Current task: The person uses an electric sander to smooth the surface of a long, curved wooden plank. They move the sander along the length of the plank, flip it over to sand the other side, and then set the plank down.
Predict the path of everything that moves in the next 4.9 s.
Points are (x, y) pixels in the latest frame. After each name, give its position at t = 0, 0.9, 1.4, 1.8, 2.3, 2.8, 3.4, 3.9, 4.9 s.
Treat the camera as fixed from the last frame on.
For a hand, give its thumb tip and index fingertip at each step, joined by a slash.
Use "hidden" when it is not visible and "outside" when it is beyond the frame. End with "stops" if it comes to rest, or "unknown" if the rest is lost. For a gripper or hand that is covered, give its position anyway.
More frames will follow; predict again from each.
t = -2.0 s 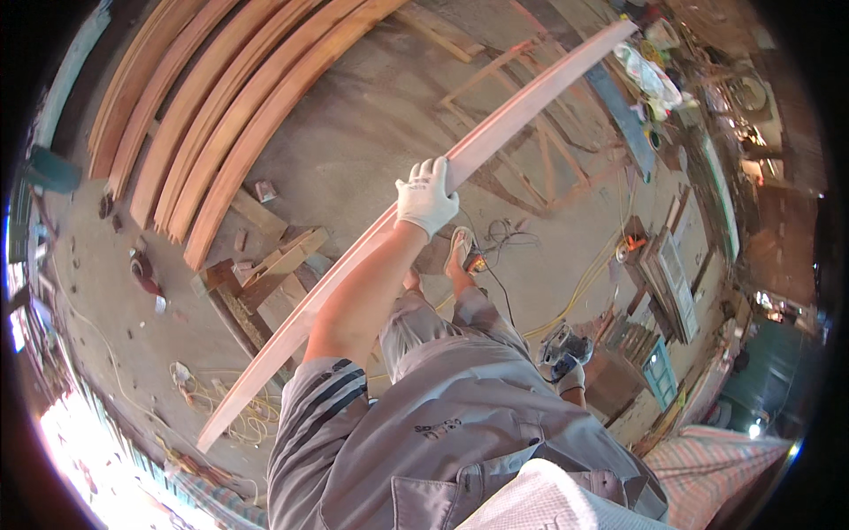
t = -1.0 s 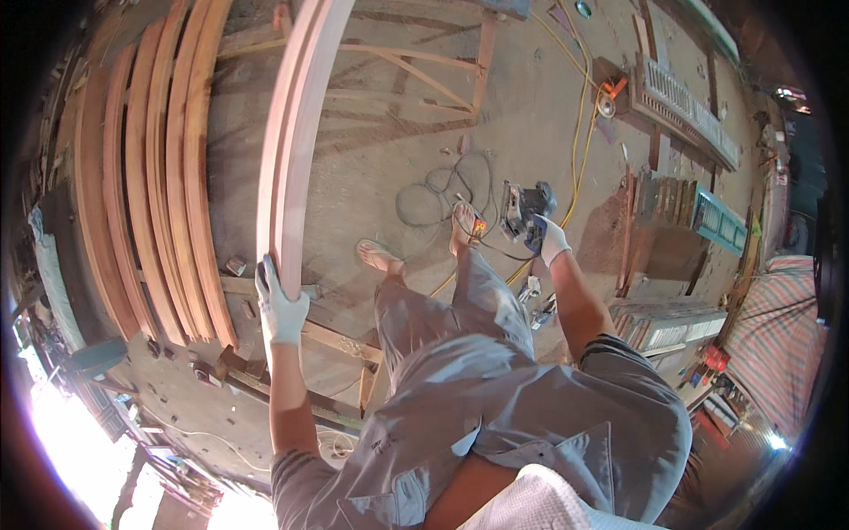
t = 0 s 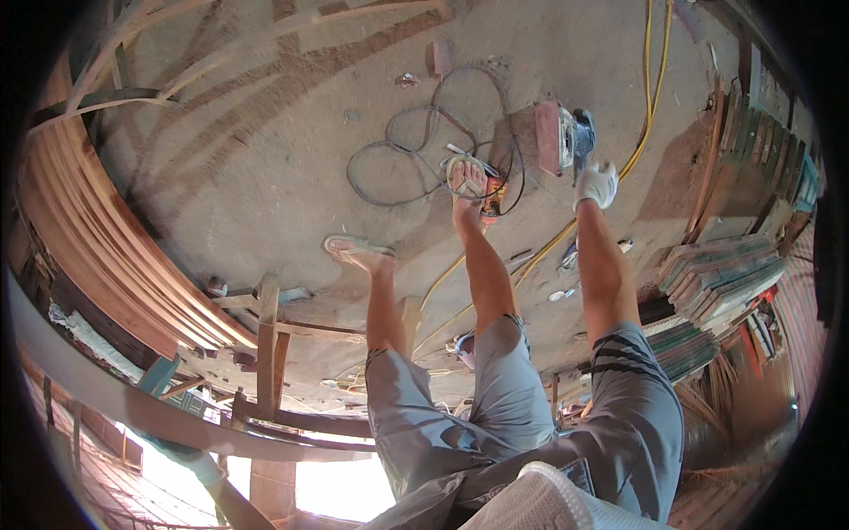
long curved wooden plank: (139, 413) (199, 412) (293, 435) (277, 325) (300, 387) (298, 421) (325, 457) stops
electric sander: (564, 138) (471, 160) (471, 160) hidden hidden hidden hidden hidden hidden
small dark sandpaper piece: hidden hidden (198, 407) (188, 373) (178, 318) (267, 434) (313, 446) (308, 450) (327, 446)
left hand: (166, 415)/(127, 417) (158, 392)/(126, 373) (321, 442)/(326, 441) (319, 415)/(323, 400) (346, 425)/(342, 391) (363, 418)/(365, 407) (354, 446)/(369, 438) stops
right hand: (577, 149)/(584, 149) (378, 266)/(380, 225) (213, 417)/(204, 397) (270, 385)/(273, 371) (186, 328)/(186, 308) (274, 436)/(273, 432) (313, 447)/(312, 445) (312, 447)/(311, 446) (329, 448)/(328, 445)

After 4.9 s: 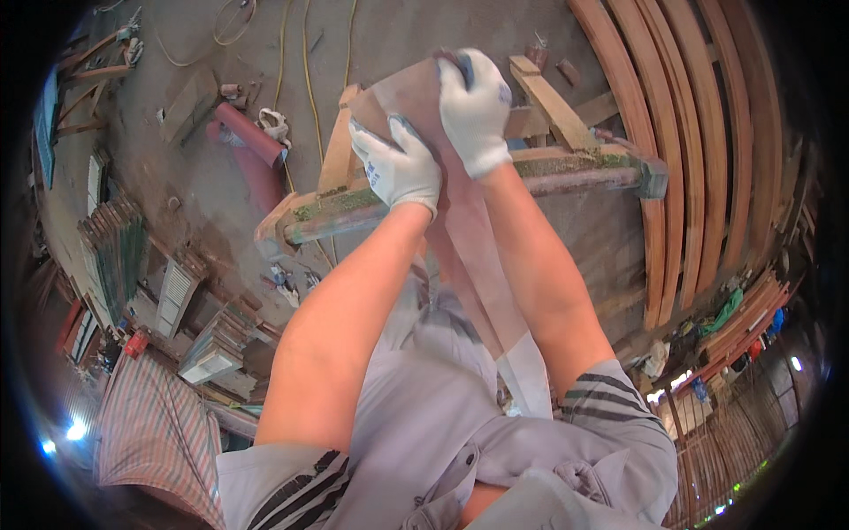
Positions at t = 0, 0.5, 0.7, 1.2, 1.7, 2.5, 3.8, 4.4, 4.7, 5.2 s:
long curved wooden plank: (471, 252) (472, 251) (471, 250) (472, 258) (467, 263) (470, 268) (480, 277) (473, 266) (477, 278) (485, 294)
small dark sandpaper piece: (455, 62) (467, 101) (474, 117) (455, 60) (478, 133) (497, 203) (535, 310) (519, 267) (534, 326) (531, 317)
left hand: (392, 120)/(351, 126) (389, 120)/(347, 127) (391, 117)/(348, 123) (391, 117)/(347, 124) (383, 116)/(340, 126) (368, 103)/(331, 112) (357, 114)/(333, 125) (361, 98)/(326, 109) (356, 97)/(327, 105) (406, 159)/(354, 150)
right hand: (451, 78)/(453, 79) (461, 103)/(466, 102) (462, 101)/(465, 97) (451, 76)/(452, 76) (473, 141)/(474, 133) (494, 200)/(500, 192) (520, 292)/(523, 287) (512, 269)/(517, 261) (527, 318)/(533, 312) (525, 313)/(530, 305)

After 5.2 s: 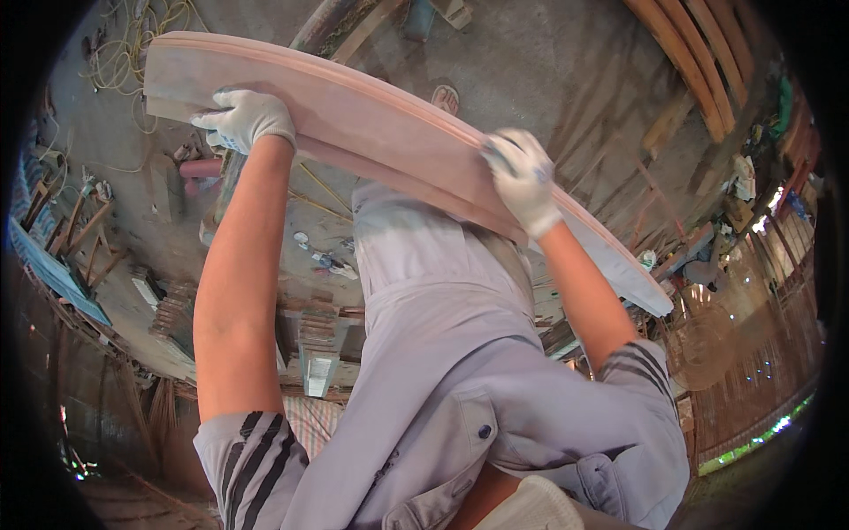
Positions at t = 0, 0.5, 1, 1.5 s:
long curved wooden plank: (431, 156) (439, 158) (432, 154) (399, 149)
small dark sandpaper piece: (495, 152) (538, 180) (515, 163) (442, 114)
right hand: (484, 151)/(480, 136) (521, 172)/(523, 164) (490, 152)/(490, 141) (423, 110)/(420, 101)

